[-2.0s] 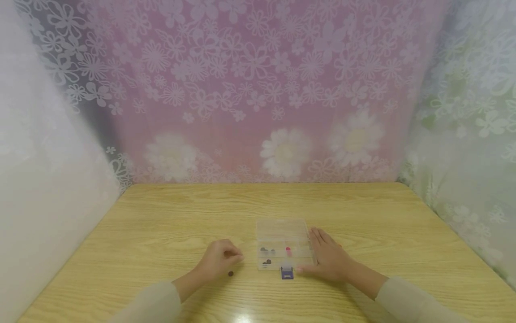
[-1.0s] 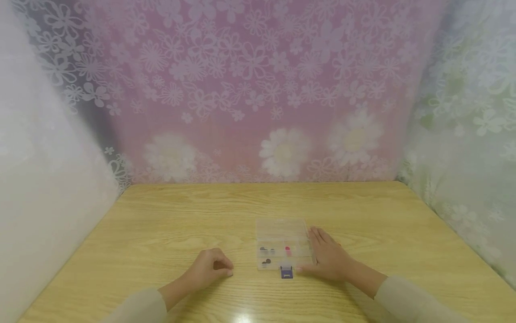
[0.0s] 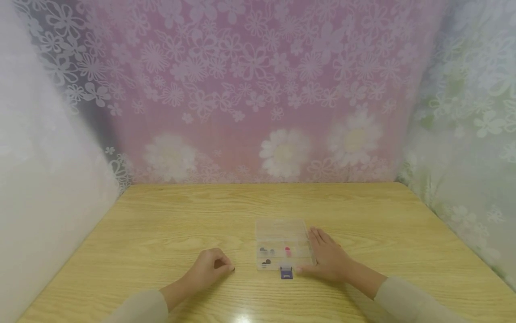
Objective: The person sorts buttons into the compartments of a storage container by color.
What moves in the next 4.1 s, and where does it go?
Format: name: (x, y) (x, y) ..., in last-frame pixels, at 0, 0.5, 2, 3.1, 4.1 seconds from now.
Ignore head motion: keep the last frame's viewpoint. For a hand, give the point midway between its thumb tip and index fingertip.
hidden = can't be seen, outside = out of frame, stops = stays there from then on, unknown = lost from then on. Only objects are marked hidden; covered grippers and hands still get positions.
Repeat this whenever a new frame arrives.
dark brown button: (233, 269) (236, 265) (264, 255) (274, 261) hidden
left hand: (238, 268) (241, 264) (267, 255) (278, 260) (275, 240)

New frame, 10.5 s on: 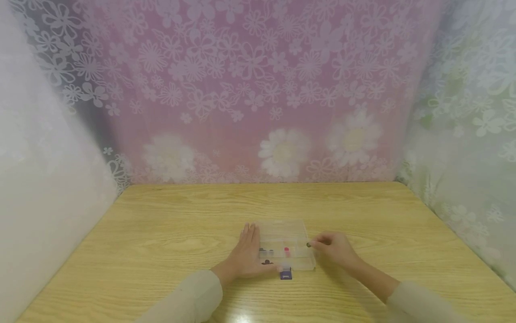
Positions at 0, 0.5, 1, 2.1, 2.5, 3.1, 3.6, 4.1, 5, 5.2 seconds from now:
right hand: (316, 244) (311, 244) (311, 245) (327, 243) (334, 246) (341, 251) (342, 254) (342, 255) (343, 251) (342, 250)

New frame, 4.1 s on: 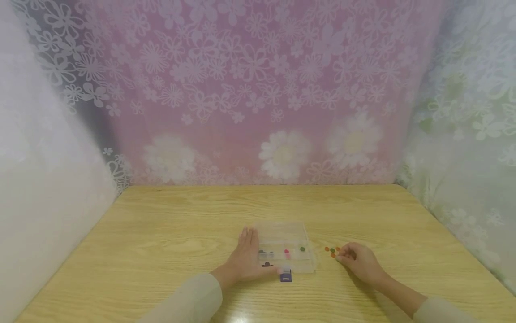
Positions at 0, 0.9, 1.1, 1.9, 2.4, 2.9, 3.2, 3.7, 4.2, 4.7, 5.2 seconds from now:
green button: (337, 257) (336, 254) (336, 253) (319, 245) (307, 245) (304, 248) (304, 250) stops
right hand: (342, 258) (343, 253) (342, 253) (327, 245) (316, 245) (312, 246) (311, 248) (311, 248) (329, 242) (335, 245) (336, 248)

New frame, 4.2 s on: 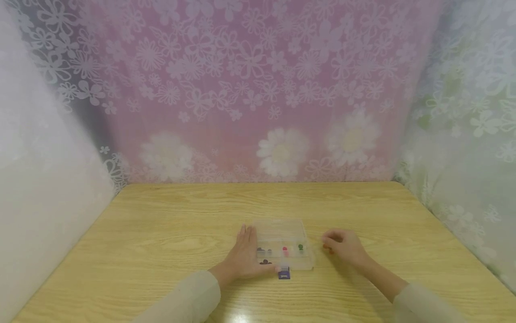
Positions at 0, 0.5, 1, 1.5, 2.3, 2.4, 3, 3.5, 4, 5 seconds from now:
green button: (330, 247) (330, 247) (330, 248) (330, 247) (329, 245) (329, 245) (328, 245) (324, 242) (313, 244) (301, 248)
right hand: (327, 239) (333, 243) (334, 245) (334, 247) (335, 247) (336, 247) (336, 245) (332, 244) (322, 243) (308, 247)

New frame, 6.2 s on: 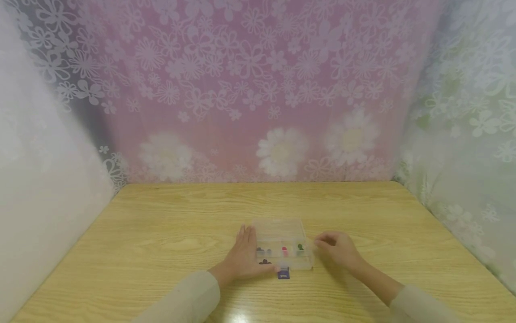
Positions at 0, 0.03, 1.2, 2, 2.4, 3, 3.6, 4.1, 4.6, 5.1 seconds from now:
orange button: hidden hidden (331, 252) (331, 252) (331, 249) (331, 247) (323, 245) (312, 246) (305, 252) (301, 258)
right hand: (320, 242) (321, 242) (335, 251) (337, 253) (337, 250) (338, 247) (330, 246) (319, 248) (311, 253) (306, 257)

